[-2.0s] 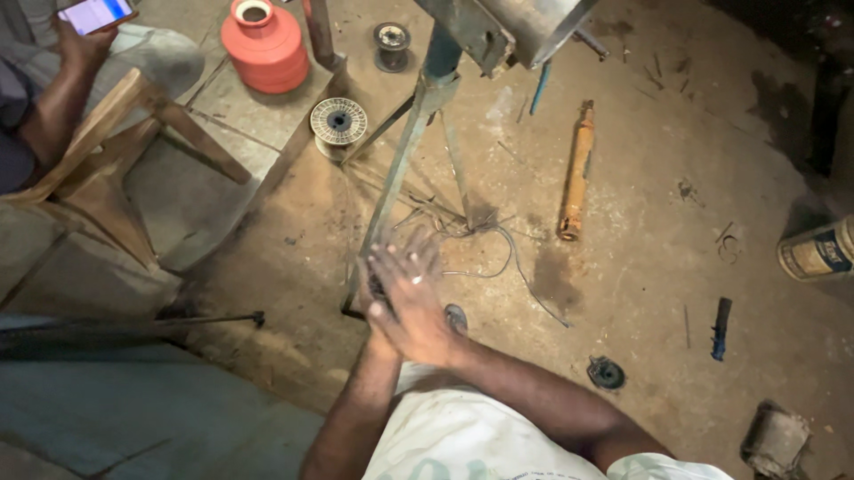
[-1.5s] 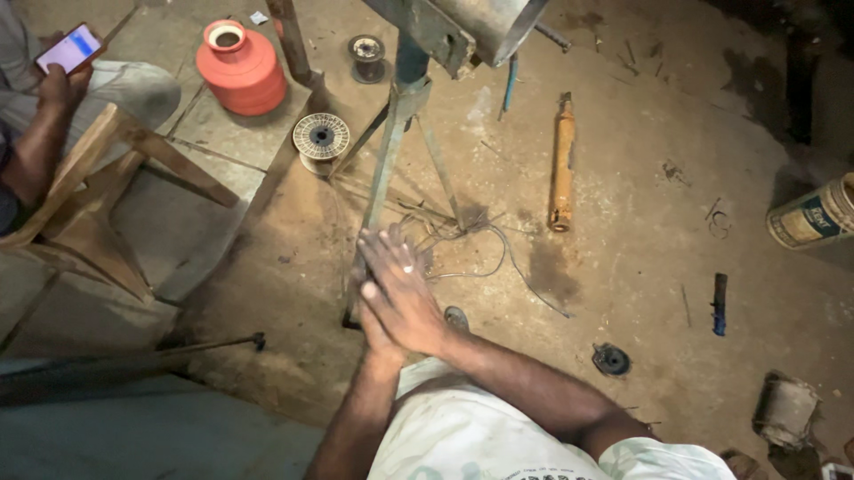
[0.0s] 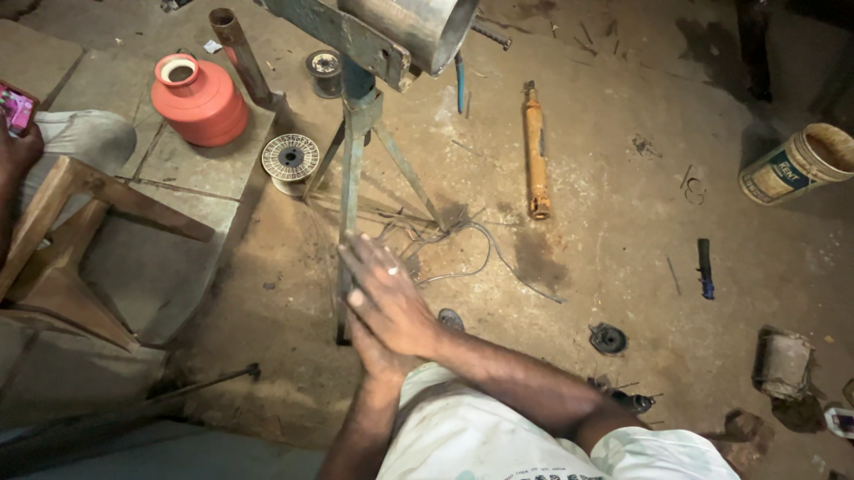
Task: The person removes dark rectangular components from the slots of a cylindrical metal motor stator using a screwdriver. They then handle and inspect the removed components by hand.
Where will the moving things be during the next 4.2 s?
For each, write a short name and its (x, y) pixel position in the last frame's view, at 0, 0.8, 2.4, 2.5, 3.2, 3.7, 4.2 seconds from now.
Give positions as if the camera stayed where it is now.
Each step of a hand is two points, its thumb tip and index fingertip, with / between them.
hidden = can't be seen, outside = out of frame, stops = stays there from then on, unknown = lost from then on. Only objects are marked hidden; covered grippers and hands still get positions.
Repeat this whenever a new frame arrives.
dark rectangular component: hidden hidden (344, 324) (338, 322) (340, 319) (336, 291) (248, 395)
left hand: (340, 292)/(361, 251) (352, 300)/(375, 262) (376, 314)/(373, 288) (376, 321)/(368, 297) (367, 311)/(363, 310) (310, 314)/(328, 295) outside/(291, 461)
right hand: (350, 296)/(347, 247) (367, 288)/(371, 234) (349, 348)/(344, 296) (347, 352)/(341, 302) (344, 330)/(340, 312) (316, 272)/(318, 292) (195, 395)/(222, 414)

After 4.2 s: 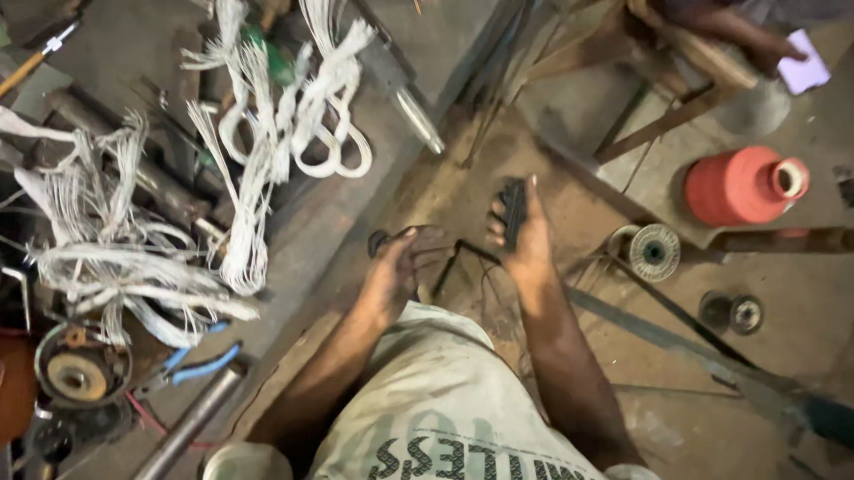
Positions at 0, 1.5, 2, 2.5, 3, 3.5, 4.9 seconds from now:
dark rectangular component: (512, 212) (545, 397) outside outside outside outside outside
dark rectangular component: (380, 244) hidden (425, 356) (358, 394) (346, 389) (358, 374) outside
left hand: (413, 232)/(440, 231) (383, 319)/(393, 312) (431, 341)/(436, 338) (370, 377)/(379, 374) (361, 375)/(372, 369) (370, 362)/(382, 355) outside
right hand: (536, 174)/(504, 186) (538, 366)/(531, 374) (518, 460)/(509, 459) outside outside outside outside

